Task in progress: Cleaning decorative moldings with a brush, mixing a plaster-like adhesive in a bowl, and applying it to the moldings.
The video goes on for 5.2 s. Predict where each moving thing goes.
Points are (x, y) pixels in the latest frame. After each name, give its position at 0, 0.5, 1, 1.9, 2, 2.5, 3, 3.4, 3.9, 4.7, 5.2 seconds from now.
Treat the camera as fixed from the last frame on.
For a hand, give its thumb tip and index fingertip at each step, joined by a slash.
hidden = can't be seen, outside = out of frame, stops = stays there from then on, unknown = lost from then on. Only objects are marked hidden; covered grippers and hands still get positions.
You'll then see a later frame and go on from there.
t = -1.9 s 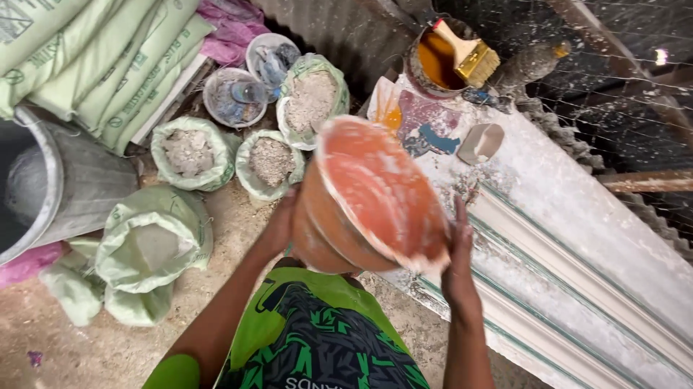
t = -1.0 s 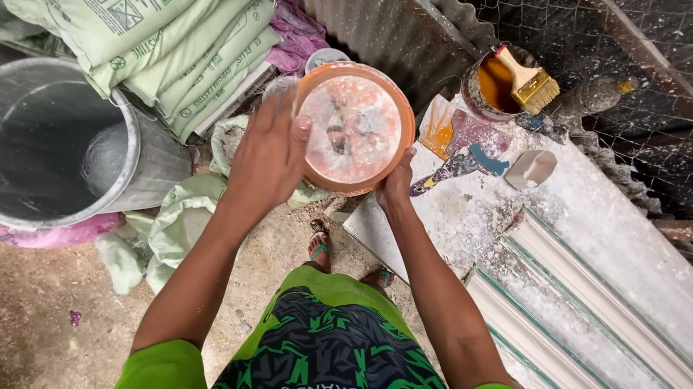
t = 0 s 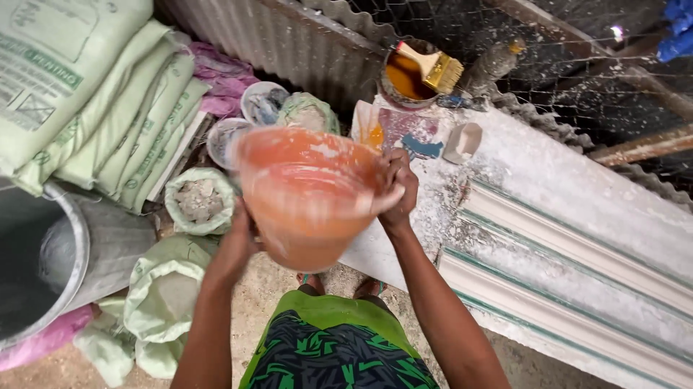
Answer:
orange plastic bucket: (312, 197) (383, 201) (428, 237) (365, 178) (360, 181) stops
plaster-stained putty knife: hidden hidden (391, 164) (396, 129) stops
left hand: (248, 177)/(274, 184) (329, 196)/(335, 185) (375, 190)/(365, 176) (308, 198)/(299, 205) (301, 191)/(294, 197) (278, 178)/(273, 185) (287, 256)/(280, 270) (412, 272)/(407, 279) (502, 252)/(497, 232) (459, 157)/(458, 157) (448, 160)/(438, 145)
right hand: (403, 169)/(391, 181) (432, 234)/(435, 203) (459, 280)/(477, 251) (417, 209)/(425, 177) (414, 208)/(418, 176) (441, 207)/(425, 199) (440, 307)/(426, 321) (493, 290)/(476, 290) (631, 267)/(606, 245) (606, 266)/(593, 259) (603, 281)/(589, 275)

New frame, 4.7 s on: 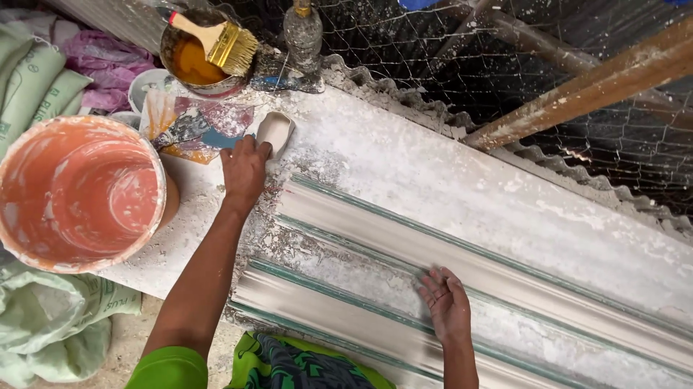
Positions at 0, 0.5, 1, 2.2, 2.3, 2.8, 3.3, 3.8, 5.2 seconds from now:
long green-edged mold with white plaster molding: (493, 279) (493, 279) (493, 279) (519, 281) (526, 285) (545, 284) (554, 286) (561, 295) (527, 305)
left hand: (261, 156)/(264, 155) (254, 159)/(238, 142) (277, 186)/(256, 198) (379, 255)/(401, 234) (380, 240)/(404, 232) (381, 226)/(404, 223) (461, 265)/(476, 250) (469, 259)/(481, 254) (415, 259)/(416, 244)
right hand: (451, 279)/(443, 270) (456, 296)/(449, 287) (468, 301)/(467, 296) (491, 279)/(481, 286) (492, 279)/(483, 285) (513, 281)/(501, 282) (501, 270)/(487, 268) (672, 364)/outside outside/(677, 346)

